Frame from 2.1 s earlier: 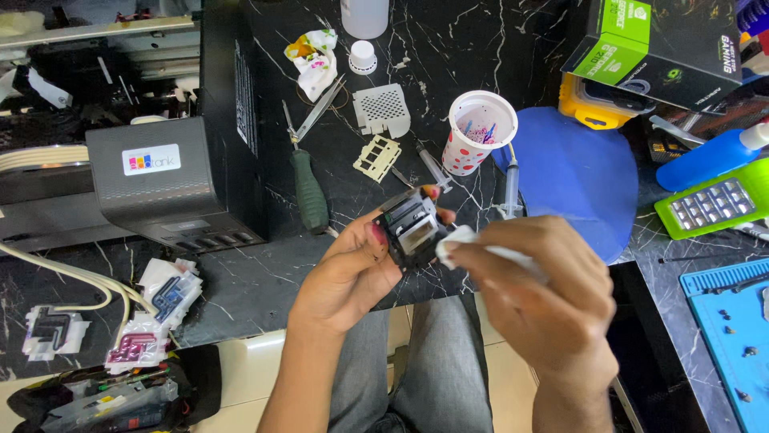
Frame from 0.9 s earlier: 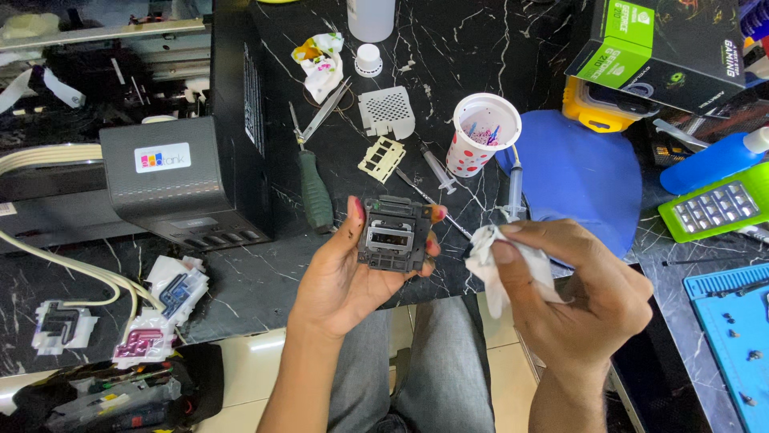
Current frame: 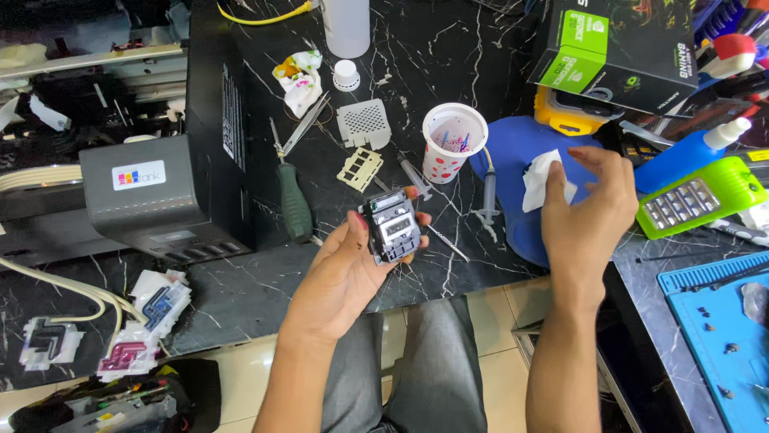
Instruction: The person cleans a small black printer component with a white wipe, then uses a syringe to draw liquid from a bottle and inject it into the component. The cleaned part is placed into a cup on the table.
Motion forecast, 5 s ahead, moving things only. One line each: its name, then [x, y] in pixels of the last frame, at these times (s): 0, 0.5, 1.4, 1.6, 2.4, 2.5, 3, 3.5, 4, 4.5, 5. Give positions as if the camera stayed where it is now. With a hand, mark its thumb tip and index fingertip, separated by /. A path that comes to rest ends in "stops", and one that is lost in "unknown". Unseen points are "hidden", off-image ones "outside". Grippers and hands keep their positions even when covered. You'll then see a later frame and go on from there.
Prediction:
black printer head: [390, 226] [401, 224] [467, 247] [485, 246] [542, 225] [545, 223] [535, 216] stops
white wipe: [544, 180] [577, 178] [577, 178] [577, 178] [577, 178] [577, 178] [577, 178] [578, 173] [577, 158] [428, 244] [427, 244]
left hand: [358, 214]/[407, 197] [389, 234]/[398, 186] [473, 278]/[455, 218] [475, 290]/[452, 213] [477, 265]/[463, 218] [487, 265]/[478, 221] [519, 259]/[517, 220] [531, 250]/[528, 212] [523, 232]/[527, 198] [446, 239]/[439, 199] [411, 208]/[430, 194]
right hand: [560, 166]/[572, 153] [486, 241]/[509, 188] [471, 277]/[494, 202] [485, 272]/[511, 205] [532, 248]/[580, 204] [534, 243]/[579, 203] [520, 232]/[572, 195] [590, 196]/[595, 184] [589, 172]/[602, 172] [457, 248]/[458, 241] [486, 174]/[503, 176]

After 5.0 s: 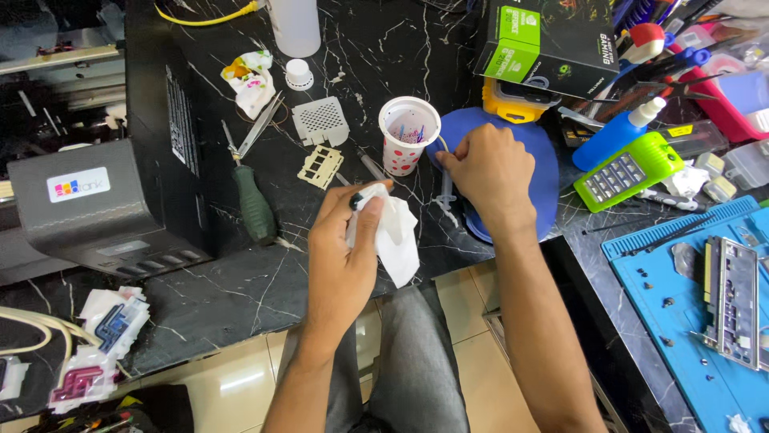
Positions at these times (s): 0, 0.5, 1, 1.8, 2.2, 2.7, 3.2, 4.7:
white wipe: [390, 231] [402, 226] [371, 216] [374, 224] [372, 229] [361, 251] [361, 250] [343, 228]
syringe with tube tip: [447, 183] [453, 178] [458, 230] [427, 208] [419, 217] [407, 220] [408, 220] [425, 222]
left hand: [372, 197]/[389, 182] [391, 193]/[375, 176] [341, 182]/[333, 173] [355, 218]/[352, 193] [368, 220]/[355, 193] [340, 212]/[356, 213] [338, 211]/[356, 210] [326, 209]/[326, 186]
right hand: [443, 163]/[458, 164] [456, 149]/[463, 147] [457, 199]/[460, 194] [397, 193]/[394, 203] [385, 205]/[386, 208] [374, 215]/[377, 217] [375, 214]/[377, 217] [388, 207]/[387, 213]

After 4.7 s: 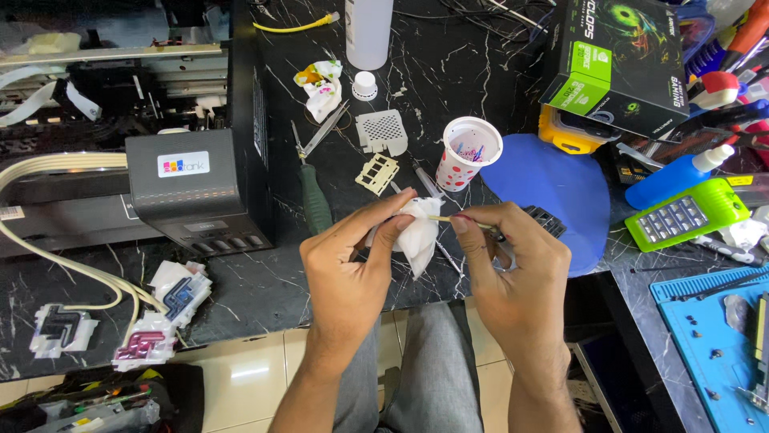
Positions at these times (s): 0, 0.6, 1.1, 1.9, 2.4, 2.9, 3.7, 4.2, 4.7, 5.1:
black printer head: [544, 223] [544, 223] [544, 223] [544, 223] [544, 223] [544, 223] [537, 227] [532, 226] [484, 228] [455, 223]
white wipe: [417, 233] [427, 245] [427, 245] [489, 169] [520, 132] [510, 159] stops
syringe with tube tip: [495, 238] [492, 248] [494, 251] [685, 230] [636, 193] [591, 187] [608, 209] stops
left hand: [404, 214]/[407, 193] [407, 223]/[433, 221] [401, 224]/[430, 221] [571, 159]/[596, 146] [544, 158]/[577, 140] [543, 207]/[580, 185] [510, 239]/[539, 208] [515, 233]/[515, 184] [479, 238]/[489, 183] [438, 234]/[460, 187]
right hand: [461, 219]/[457, 224] [451, 225]/[449, 235] [452, 228]/[452, 234] [653, 197]/[659, 208] [600, 175]/[606, 174] [564, 182]/[574, 177] [526, 242]/[578, 199] [529, 245]/[605, 194] [467, 245]/[570, 191] [436, 236]/[539, 202]

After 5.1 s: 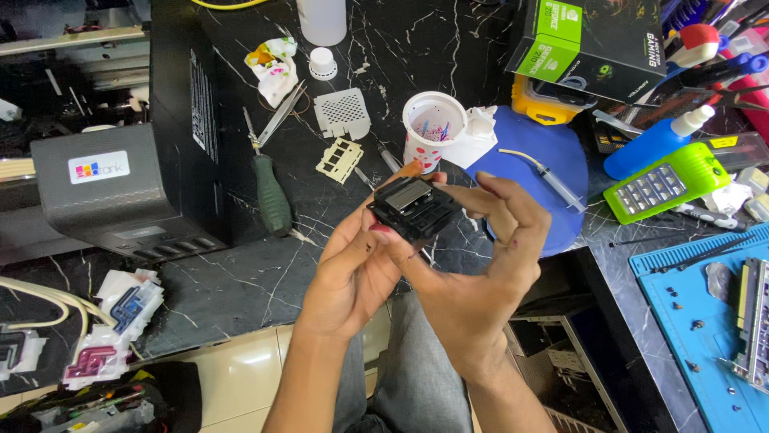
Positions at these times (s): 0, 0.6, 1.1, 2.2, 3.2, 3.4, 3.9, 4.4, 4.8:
black printer head: [415, 209] [427, 195] [447, 196] [438, 214] [441, 230] [440, 233] [438, 238] [444, 251] [445, 247]
white wipe: [475, 136] [475, 136] [472, 131] [515, 272] [497, 290] [494, 292] [486, 283] [508, 275] [491, 294]
left hand: [382, 226]/[413, 171] [390, 187]/[434, 165] [406, 183]/[455, 163] [404, 205]/[439, 177] [418, 240]/[442, 183] [417, 244]/[444, 187] [411, 245]/[443, 189] [413, 259]/[448, 200] [414, 253]/[453, 195]
right hand: [383, 228]/[488, 185] [487, 139]/[502, 121] [481, 130]/[487, 126] [505, 238]/[500, 228] [470, 252]/[478, 252] [472, 254]/[477, 260] [469, 264]/[477, 261] [503, 250]/[500, 248] [484, 295]/[498, 286]

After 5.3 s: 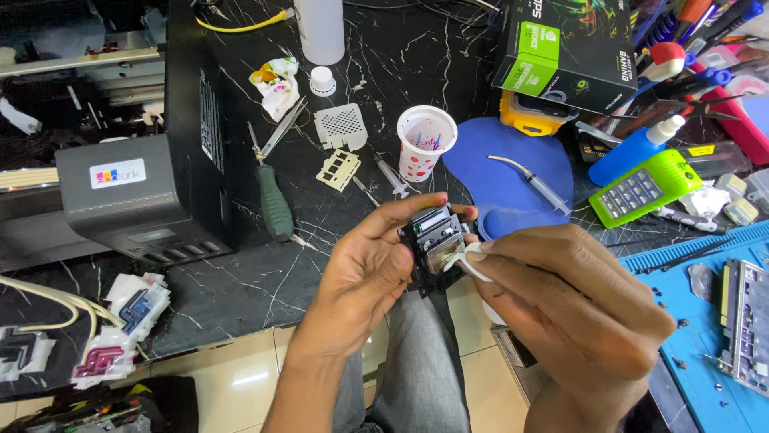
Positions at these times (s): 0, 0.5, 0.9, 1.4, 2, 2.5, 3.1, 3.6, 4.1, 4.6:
black printer head: [436, 247] [435, 258] [432, 230] [422, 197] [433, 152] [454, 156] [444, 111] [429, 115] stops
white wipe: [471, 262] [540, 269] [494, 192] [494, 176] stops
left hand: [410, 253]/[444, 199] [409, 268]/[443, 209] [397, 224]/[431, 186] [409, 202]/[400, 154] [440, 190]/[448, 100] [437, 181]/[486, 86] [440, 149]/[449, 60] [425, 138]/[419, 68] [426, 140]/[417, 75] [428, 142]/[421, 79]
right hand: [471, 270]/[478, 260] [534, 243]/[554, 241] [489, 157]/[504, 156] [460, 227]/[482, 148] [441, 208]/[445, 123] [448, 190]/[456, 123] [460, 141]/[457, 87] [447, 141]/[438, 96] stops

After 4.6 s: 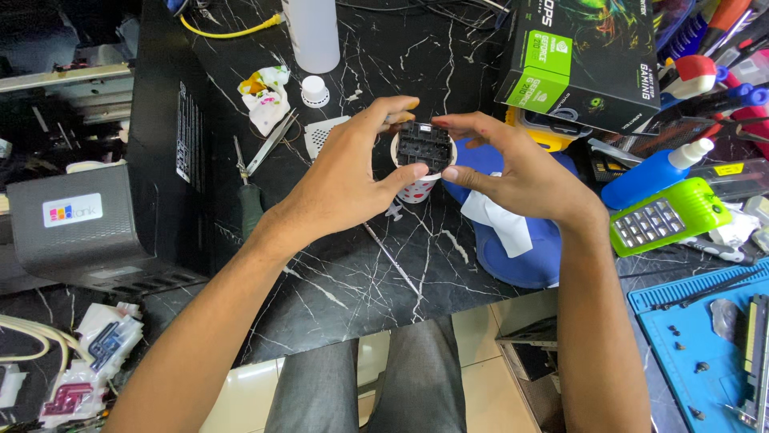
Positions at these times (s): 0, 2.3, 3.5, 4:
black printer head: [424, 148] [399, 165] stops
syringe with tube tip: hidden outside [526, 134] [482, 227]
translucent plastic bottle: [314, 34] [322, 23] outside [290, 164]
left hand: [423, 170]/[416, 101] outside outside [314, 176]/[214, 111]
right hand: [446, 174]/[434, 121] outside [525, 140]/[534, 129] [472, 234]/[481, 223]

